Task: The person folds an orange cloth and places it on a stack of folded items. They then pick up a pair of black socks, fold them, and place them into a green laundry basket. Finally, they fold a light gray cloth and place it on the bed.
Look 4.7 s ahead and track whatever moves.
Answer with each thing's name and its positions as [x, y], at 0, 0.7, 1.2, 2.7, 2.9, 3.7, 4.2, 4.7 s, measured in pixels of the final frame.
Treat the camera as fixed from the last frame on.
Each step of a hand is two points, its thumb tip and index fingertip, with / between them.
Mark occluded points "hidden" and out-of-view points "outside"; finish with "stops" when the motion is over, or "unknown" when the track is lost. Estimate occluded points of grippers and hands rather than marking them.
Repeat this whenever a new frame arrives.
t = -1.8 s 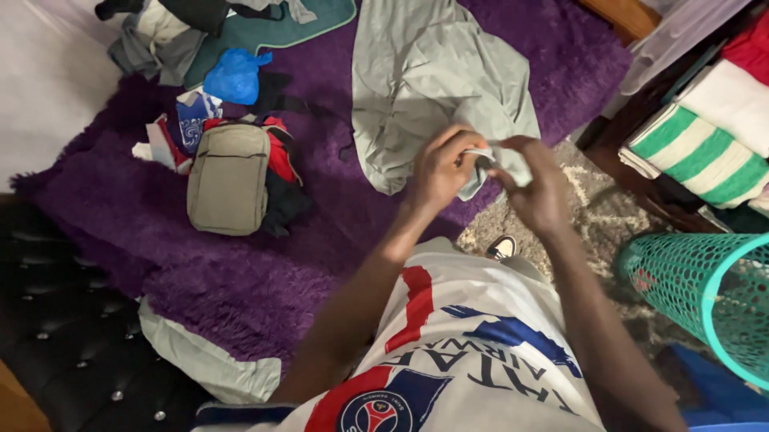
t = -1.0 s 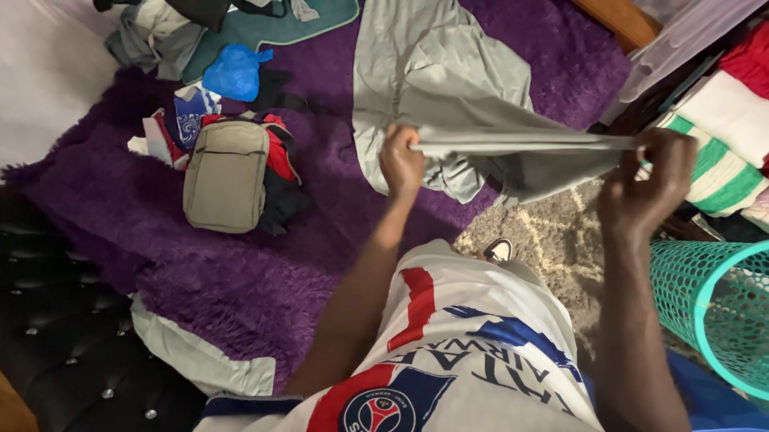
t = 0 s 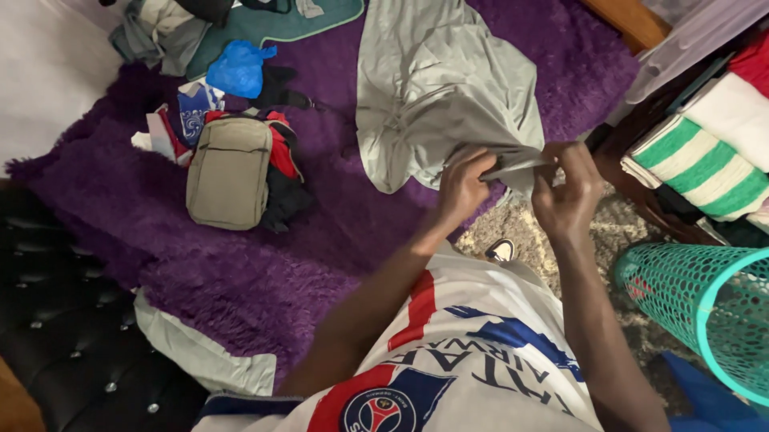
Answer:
light gray cloth: [447, 96] [453, 111] [468, 129] [476, 92] [476, 90] [464, 94] [461, 95] [464, 89]
left hand: [489, 169]/[495, 157] [500, 214]/[496, 196] [431, 237]/[424, 227] [491, 148]/[493, 143] [498, 151]/[499, 141] [496, 177]/[498, 169] [488, 172]/[488, 173] [486, 175]/[485, 177]
right hand: [548, 168]/[547, 158] [623, 162]/[613, 153] [712, 167]/[717, 167] [509, 176]/[522, 156] [500, 158]/[515, 146] [520, 175]/[521, 176] [523, 184]/[521, 186] [525, 182]/[524, 179]

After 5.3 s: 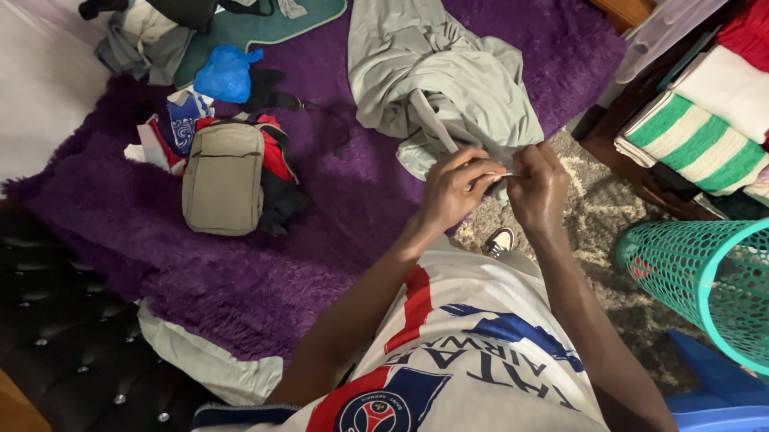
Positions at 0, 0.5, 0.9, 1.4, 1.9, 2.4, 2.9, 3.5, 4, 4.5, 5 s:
left hand: [496, 178]/[500, 167] [484, 171]/[491, 167] [477, 161]/[475, 155] [489, 163]/[486, 159] [488, 163]/[491, 161] [493, 165]/[494, 157] [478, 158]/[475, 150] [523, 156]/[518, 158] [523, 160]/[525, 154] [528, 173]/[526, 159] [484, 170]/[490, 161]
right hand: [523, 170]/[517, 169] [520, 171]/[519, 172] [522, 172]/[522, 175] [514, 178]/[522, 164] [518, 166]/[516, 163] [528, 165]/[524, 164] [553, 163]/[550, 162] [561, 164]/[564, 154] [546, 165]/[543, 159] [555, 168]/[554, 161] [566, 166]/[559, 162]

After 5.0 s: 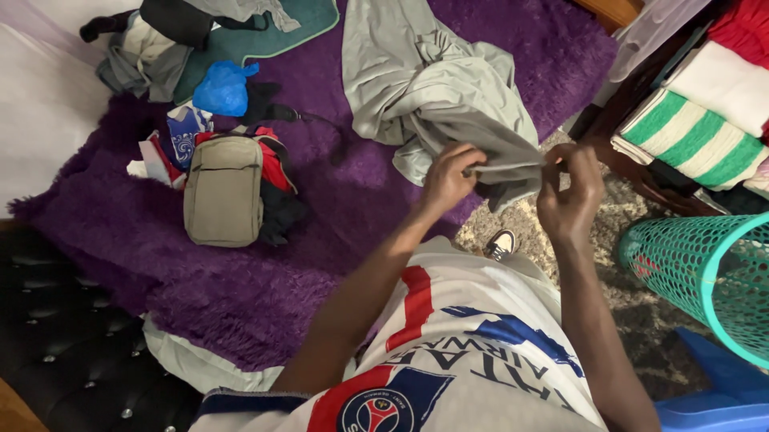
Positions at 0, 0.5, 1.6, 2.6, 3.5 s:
left hand: [477, 169]/[482, 161] [465, 153]/[456, 155] [436, 167]/[433, 167] [508, 177]/[515, 145] [463, 152]/[460, 149]
right hand: [557, 164]/[550, 160] [579, 160]/[576, 153] [594, 151]/[589, 144] [544, 151]/[548, 142] [590, 146]/[595, 136]

